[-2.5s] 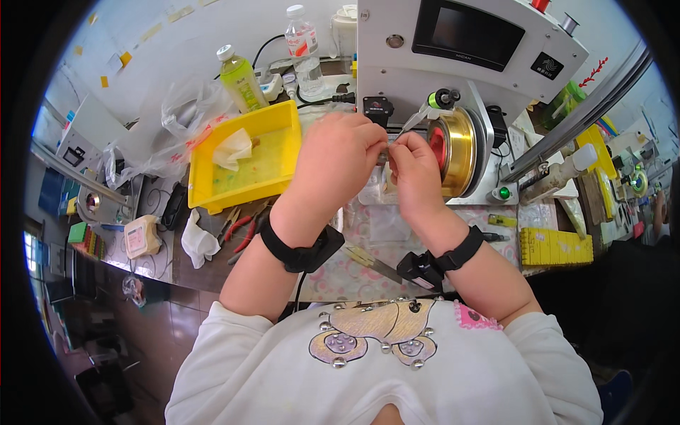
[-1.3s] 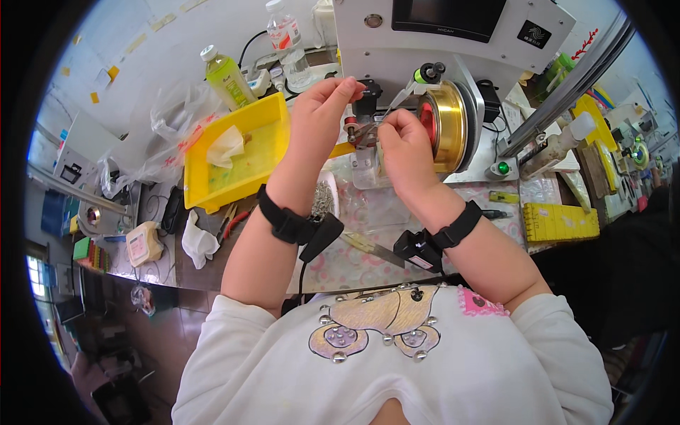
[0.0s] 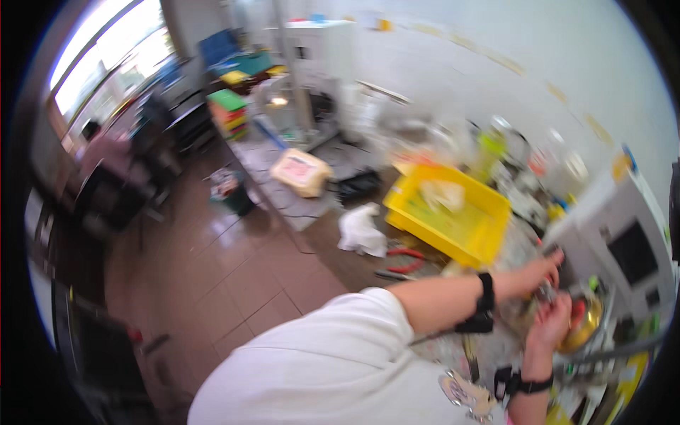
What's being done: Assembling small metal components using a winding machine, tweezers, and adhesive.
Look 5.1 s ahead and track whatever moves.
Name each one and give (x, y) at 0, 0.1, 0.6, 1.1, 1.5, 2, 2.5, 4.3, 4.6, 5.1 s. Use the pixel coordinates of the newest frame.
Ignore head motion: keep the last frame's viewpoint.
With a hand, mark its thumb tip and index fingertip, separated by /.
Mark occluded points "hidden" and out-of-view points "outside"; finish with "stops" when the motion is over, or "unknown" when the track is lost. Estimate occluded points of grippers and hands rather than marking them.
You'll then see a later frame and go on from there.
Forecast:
left hand: (556, 254)/(551, 288) (570, 256)/(558, 296) (561, 241)/(555, 280) (541, 235)/(541, 272) (551, 232)/(544, 275) (548, 230)/(542, 271) (546, 232)/(540, 270) (549, 236)/(540, 267) (545, 232)/(539, 265) (533, 221)/(538, 246)
right hand: (560, 296)/(557, 298) (571, 300)/(564, 305) (559, 306)/(551, 315) (602, 353)/(606, 354) unknown

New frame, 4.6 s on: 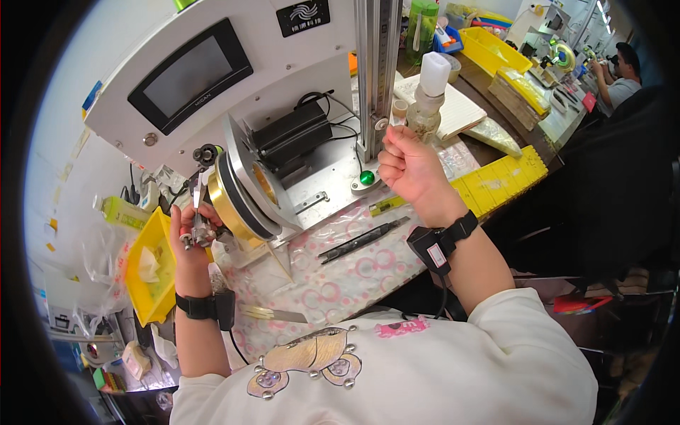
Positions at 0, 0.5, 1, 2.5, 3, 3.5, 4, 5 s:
left hand: (171, 205)/(203, 217) (163, 213)/(189, 209) (165, 210)/(193, 210) (157, 219)/(173, 207) (230, 238)/(234, 197) (238, 226)/(252, 199) (219, 224)/(217, 225) (206, 234)/(187, 234)
right hand: (390, 127)/(397, 135) (387, 129)/(392, 133) (383, 137)/(386, 145) (342, 144)/(330, 144) (254, 169)/(247, 171) (249, 174)/(242, 180) (376, 149)/(385, 132) (392, 130)/(412, 109)

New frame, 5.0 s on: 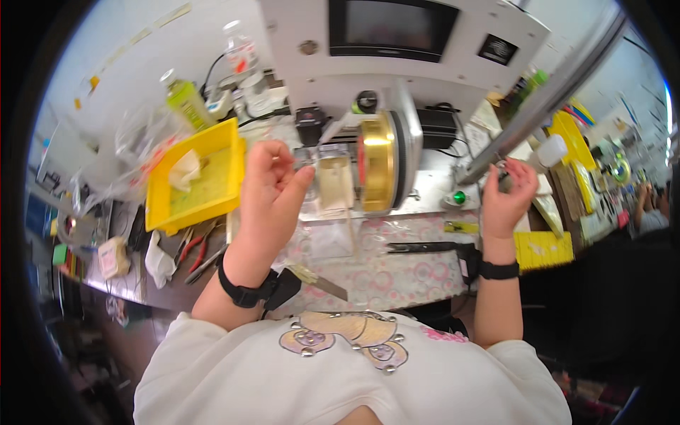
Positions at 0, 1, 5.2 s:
left hand: (306, 170)/(288, 159) (280, 160)/(268, 151) (310, 236)/(310, 231)
right hand: (493, 169)/(518, 162) (509, 175)/(534, 160) (321, 170)/(314, 181)

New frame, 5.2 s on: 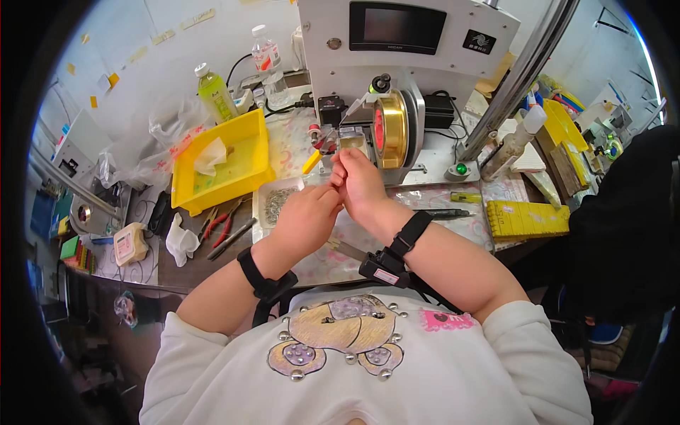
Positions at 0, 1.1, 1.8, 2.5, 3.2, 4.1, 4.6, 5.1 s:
wooden glue swab stick: hidden hidden (351, 150) (367, 201) (370, 192) (359, 156) (360, 159) (354, 186)
left hand: (336, 206)/(336, 202) (339, 104)/(340, 139) (317, 122)/(316, 126) (338, 179)/(345, 176) (337, 186)/(339, 182) stops
right hand: (343, 150)/(337, 159) (343, 139)/(336, 141) (341, 151)/(345, 148) (396, 208)/(376, 197) (388, 214)/(370, 197) (393, 231)/(385, 197) (387, 218)/(378, 187) (406, 225)/(392, 201)

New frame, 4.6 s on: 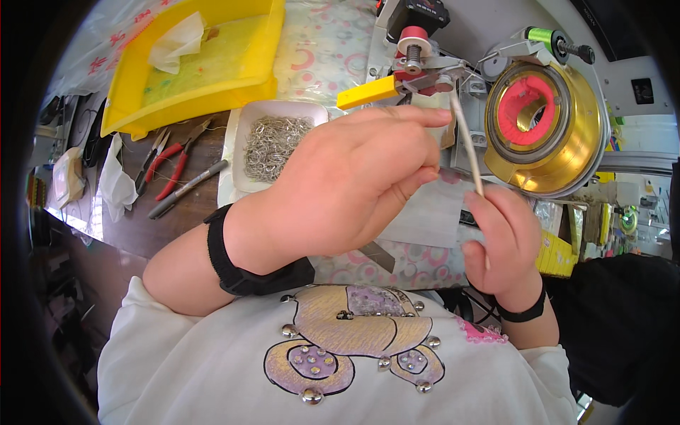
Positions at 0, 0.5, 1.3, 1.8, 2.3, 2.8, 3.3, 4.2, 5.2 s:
wooden glue swab stick: (469, 146) (416, 168) stops
right hand: (454, 240)/(466, 196) (454, 233)/(451, 197) (479, 233)/(487, 197) (508, 221)/(533, 184) (485, 247)/(505, 216) (486, 247)/(504, 220) (489, 246)/(507, 221) (479, 243)/(501, 220) (476, 240)/(497, 218)

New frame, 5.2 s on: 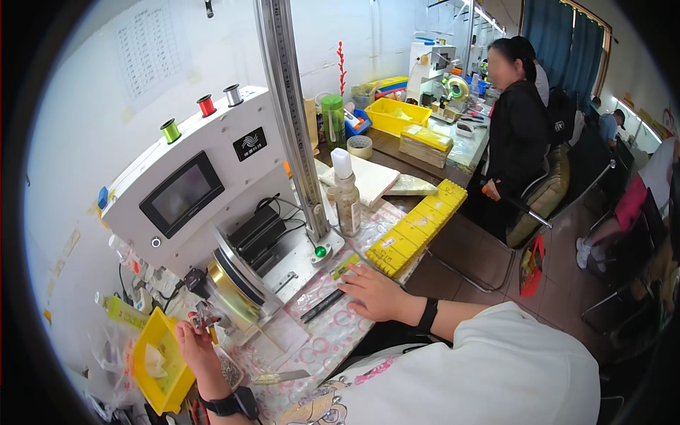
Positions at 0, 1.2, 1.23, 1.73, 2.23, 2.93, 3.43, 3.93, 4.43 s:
right hand: (353, 306)/(341, 285) (354, 303)/(341, 282) (354, 303)/(341, 283) (354, 303)/(342, 283) (356, 304)/(343, 285) (350, 283)/(340, 260) (349, 255)/(349, 247) stops

